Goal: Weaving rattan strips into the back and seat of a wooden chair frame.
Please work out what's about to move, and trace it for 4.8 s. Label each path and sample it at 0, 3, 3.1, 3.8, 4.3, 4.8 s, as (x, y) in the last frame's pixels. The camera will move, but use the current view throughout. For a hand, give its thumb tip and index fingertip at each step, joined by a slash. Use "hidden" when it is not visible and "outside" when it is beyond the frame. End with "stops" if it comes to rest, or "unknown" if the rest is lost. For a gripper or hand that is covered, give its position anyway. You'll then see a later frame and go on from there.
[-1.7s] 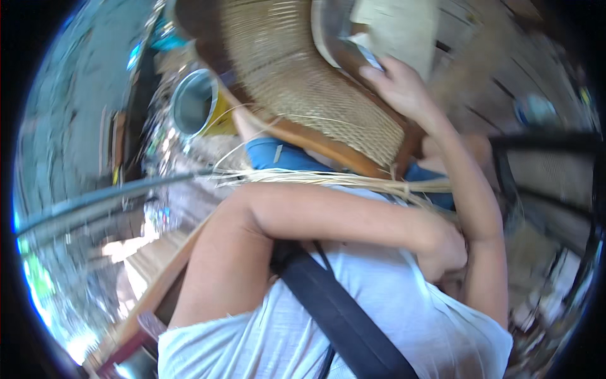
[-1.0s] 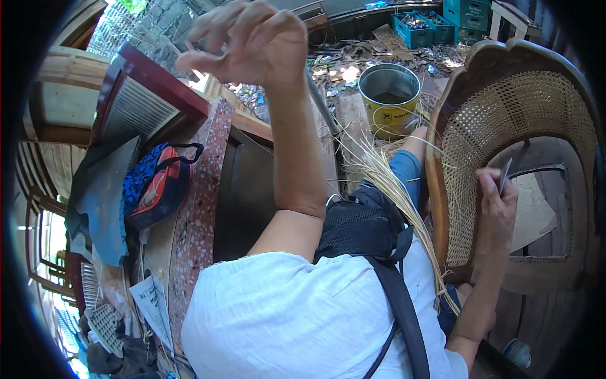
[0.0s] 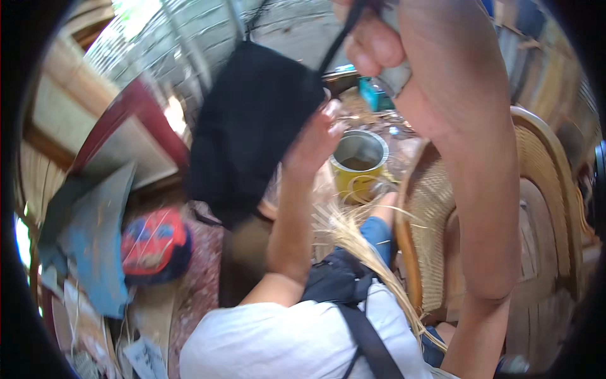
small metal weaving tool: (398, 74) hidden outside (506, 328) (427, 280) (425, 268)
single rattan strip: (403, 212) (403, 212) (403, 212) (403, 212) (421, 256) (428, 239)
left hand: (248, 108)/(299, 77) (488, 279)/(494, 276) (495, 341)/(498, 345) (450, 327)/(443, 340) (414, 242)/(418, 240) (431, 222)/(429, 222)

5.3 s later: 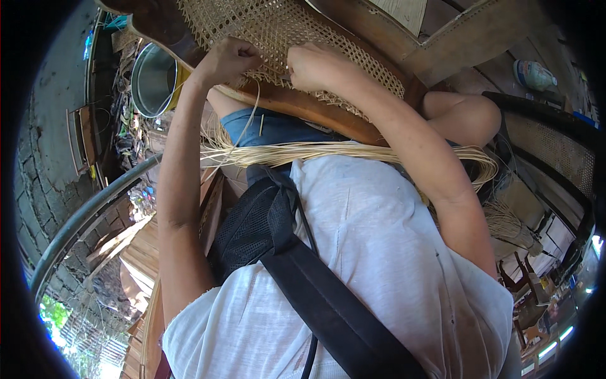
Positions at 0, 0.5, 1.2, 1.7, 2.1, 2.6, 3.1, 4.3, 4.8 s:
single rattan strip: (258, 90) (259, 90) (260, 89) (316, 63) (330, 49) (259, 90) (261, 93) stops
left hand: (260, 57)/(255, 58) (257, 61)/(257, 59) (267, 72)/(267, 69) (268, 68)/(260, 67) (292, 59)/(286, 52) (267, 60)/(263, 61) (279, 68)/(271, 63) (280, 60)/(273, 60) (290, 70)/(285, 65)
right hand: (301, 75)/(298, 70) (295, 78)/(296, 75) (296, 68)/(298, 59) (361, 55)/(378, 50) (359, 43)/(380, 47) (309, 72)/(305, 66) (302, 71)/(300, 67) (321, 74)/(318, 70) (314, 70)/(314, 65)

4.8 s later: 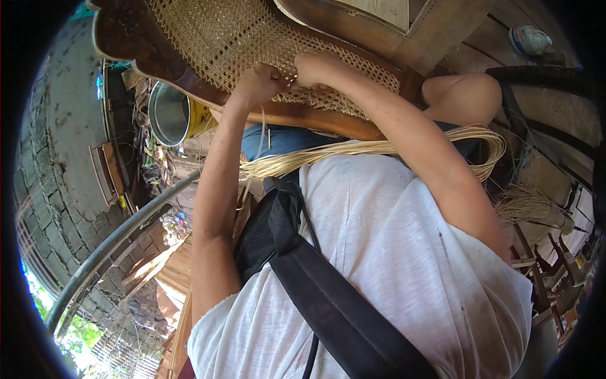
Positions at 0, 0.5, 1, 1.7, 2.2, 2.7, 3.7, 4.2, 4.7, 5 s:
small metal weaving tool: hidden (358, 69) hidden hidden hidden hidden (318, 72) (312, 85) (301, 79) (306, 79)
single rattan strip: (263, 116) (310, 70) (195, 89) (406, 56) (432, 57) (449, 60) (290, 60) (273, 70) (272, 96) (276, 79)
left hand: (286, 87)/(282, 83) (229, 99)/(226, 96) (66, 108)/(75, 99) (246, 99)/(242, 96) (330, 67)/(320, 65) (357, 55)/(352, 56) (288, 61)/(287, 61) (277, 72)/(274, 75) (279, 74)/(276, 74) (291, 81)/(285, 79)
right hand: (307, 83)/(307, 78) (334, 68)/(340, 69) (307, 84)/(306, 82) (534, 69)/(533, 56) unknown

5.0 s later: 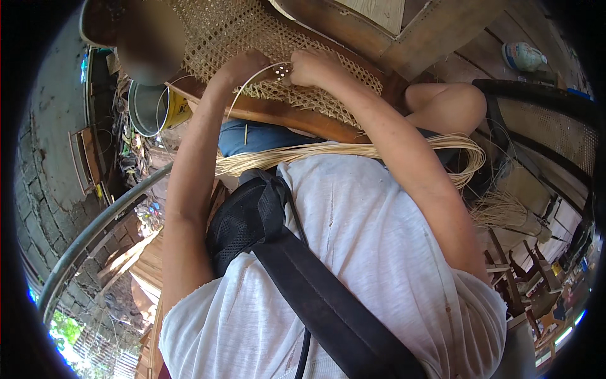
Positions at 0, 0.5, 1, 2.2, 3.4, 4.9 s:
small metal weaving tool: (288, 76) (295, 77) (302, 79) hidden hidden hidden
single rattan strip: (258, 73) (320, 68) (300, 64) (311, 100) (324, 90) (327, 122)
left hand: (273, 76)/(267, 73) (296, 52)/(299, 55) (279, 42)/(282, 50) (282, 78)/(280, 77) (286, 68)/(278, 70) (299, 68)/(292, 72)
right hand: (298, 80)/(299, 76) (323, 60)/(336, 56) (312, 83)/(312, 78) (307, 74)/(310, 70) (315, 74)/(313, 67) (320, 73)/(315, 65)

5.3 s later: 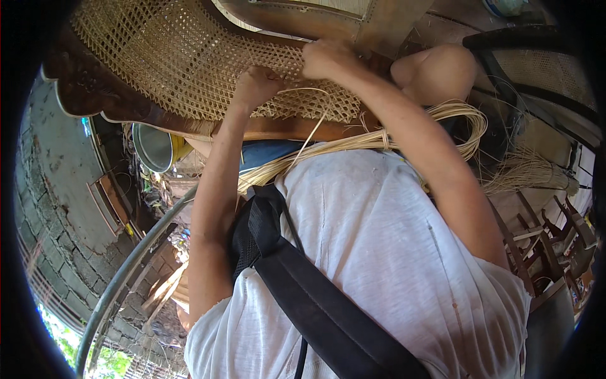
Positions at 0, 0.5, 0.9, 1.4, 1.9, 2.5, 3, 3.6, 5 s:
small metal weaving tool: hidden hidden hidden hidden (340, 66) (331, 65) (325, 65) (379, 32) (288, 91)
single rattan strip: (317, 91) (313, 82) (316, 84) (320, 87) (291, 80) (329, 64) (309, 75) (337, 57) (198, 139)
left hand: (282, 82)/(278, 79) (289, 69)/(286, 73) (284, 75)/(283, 79) (295, 77)/(291, 75) (236, 101)/(235, 99) (139, 108)/(140, 101) (270, 110)/(235, 101) (251, 99)/(246, 100) (316, 5)/(274, 4)
right hand: (313, 68)/(314, 61) (315, 71)/(316, 69) (311, 70)/(309, 64) (307, 75)/(316, 71) (305, 56)/(312, 67) (372, 50)/(359, 42) (323, 73)/(321, 63) (397, 35)/(395, 33) (302, 97)/(293, 75)

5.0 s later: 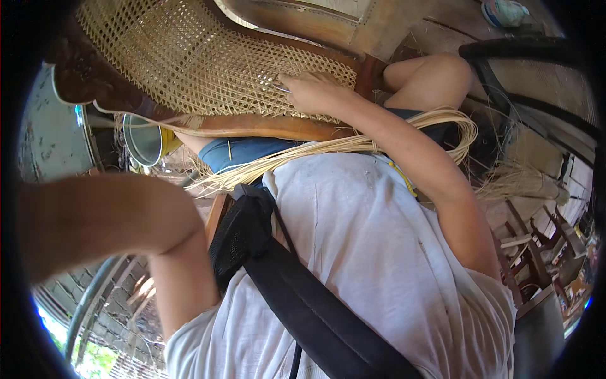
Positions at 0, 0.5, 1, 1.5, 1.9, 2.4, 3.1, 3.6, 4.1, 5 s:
small metal weaving tool: (282, 89) (332, 72) (306, 49) (322, 63) hidden hidden (317, 74) hidden hidden hidden
single rattan strip: (189, 130) (318, 86) (289, 72) (289, 65) (290, 68) (291, 72) (305, 84) (297, 80) (318, 97) (304, 90)
left hand: (316, 4)/(275, 1) (277, 66)/(274, 65) (276, 54)/(275, 51) (283, 67)/(279, 64) (283, 65)/(280, 67) (296, 74)/(293, 72) (299, 62)/(293, 67) (298, 67)/(290, 71) (302, 74)/(298, 72) (305, 64)/(295, 66)
right hand: (295, 96)/(288, 74) (344, 79)/(343, 76) (304, 67)/(309, 65) (318, 71)/(324, 65) (325, 69)/(319, 64) (317, 73)/(322, 75) (331, 76)/(332, 73) (320, 68)/(321, 64) (325, 65)/(332, 59) (327, 67)/(326, 64)

